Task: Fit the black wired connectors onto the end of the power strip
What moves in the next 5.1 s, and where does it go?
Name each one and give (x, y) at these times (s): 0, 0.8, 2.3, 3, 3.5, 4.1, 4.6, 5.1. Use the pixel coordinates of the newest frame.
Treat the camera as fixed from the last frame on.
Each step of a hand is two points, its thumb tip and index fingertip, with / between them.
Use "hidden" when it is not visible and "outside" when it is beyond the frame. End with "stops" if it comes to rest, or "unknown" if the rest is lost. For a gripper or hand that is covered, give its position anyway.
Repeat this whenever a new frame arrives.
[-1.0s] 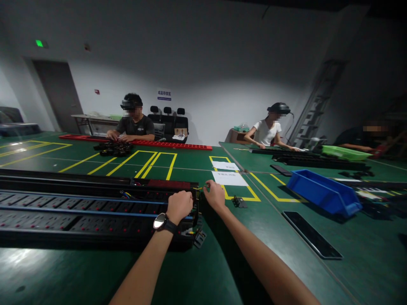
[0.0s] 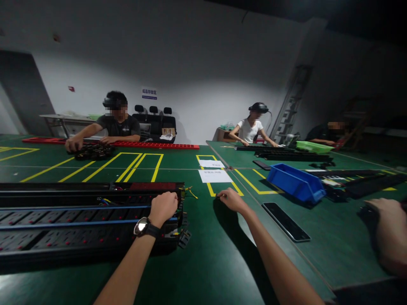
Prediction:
black wired connector: (220, 197) (216, 198) (192, 188) (190, 190) stops
black wired connector: (184, 239) (184, 239) (184, 239) (184, 239) (184, 239) (195, 233) (223, 199) (223, 201)
right hand: (222, 197)/(217, 197) (219, 197)/(216, 198) (194, 189)/(192, 186) (190, 192)/(189, 190) (202, 204)/(202, 196) (198, 233)/(197, 232) (224, 199)/(229, 205) (186, 239)/(176, 234)

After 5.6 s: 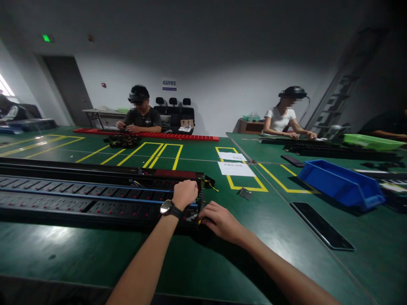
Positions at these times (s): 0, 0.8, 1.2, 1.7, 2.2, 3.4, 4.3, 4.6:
right hand: (205, 221)/(198, 221) (200, 220)/(191, 216) (235, 192)/(238, 198) (209, 200)/(209, 205) unknown

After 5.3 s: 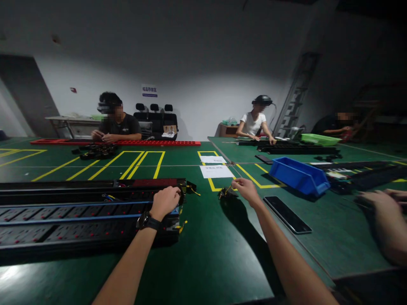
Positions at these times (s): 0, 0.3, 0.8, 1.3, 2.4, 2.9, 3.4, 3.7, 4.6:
black wired connector: hidden hidden hidden hidden (200, 190) (235, 185) (229, 189) stops
left hand: (177, 193)/(180, 193) (177, 192)/(179, 193) (179, 191)/(179, 192) (178, 192)/(178, 192) (177, 193)/(177, 192) (174, 192)/(175, 192) (175, 191)/(175, 192) (175, 191)/(175, 190) (187, 195)/(188, 195)
right hand: (232, 183)/(232, 184) (231, 183)/(229, 185) (227, 186)/(224, 186) (201, 193)/(198, 183) (203, 190)/(200, 187) (242, 182)/(238, 180) (233, 186)/(231, 183) (233, 189)/(233, 190) (191, 204)/(189, 198)

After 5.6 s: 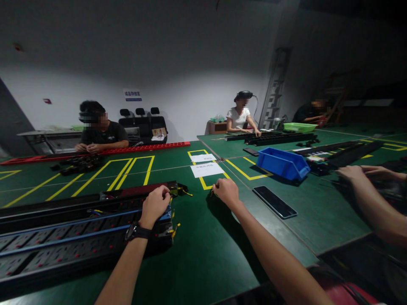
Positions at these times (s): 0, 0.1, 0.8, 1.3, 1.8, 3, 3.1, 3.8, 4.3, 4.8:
black wired connector: (182, 188) (182, 188) (198, 181) (203, 180) stops
black wired connector: (214, 189) hidden hidden hidden (219, 189) (219, 189) (219, 189) (215, 192) (212, 197) (211, 198)
right hand: (215, 185)/(217, 188) (211, 186)/(212, 187) (199, 180)/(199, 185) (197, 189)/(201, 191) (182, 198)/(181, 201) unknown

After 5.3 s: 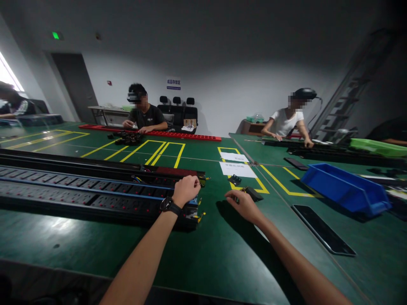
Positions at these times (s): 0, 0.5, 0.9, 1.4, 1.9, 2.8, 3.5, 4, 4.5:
black wired connector: (233, 198) (203, 208) (196, 213) stops
right hand: (228, 198)/(225, 198) (204, 200)/(206, 200) (198, 207)/(200, 208) (199, 208)/(201, 208) (199, 209)/(201, 210) (198, 212)/(201, 210) (199, 213)/(200, 211) (200, 212)/(199, 213) (202, 208)/(203, 215)

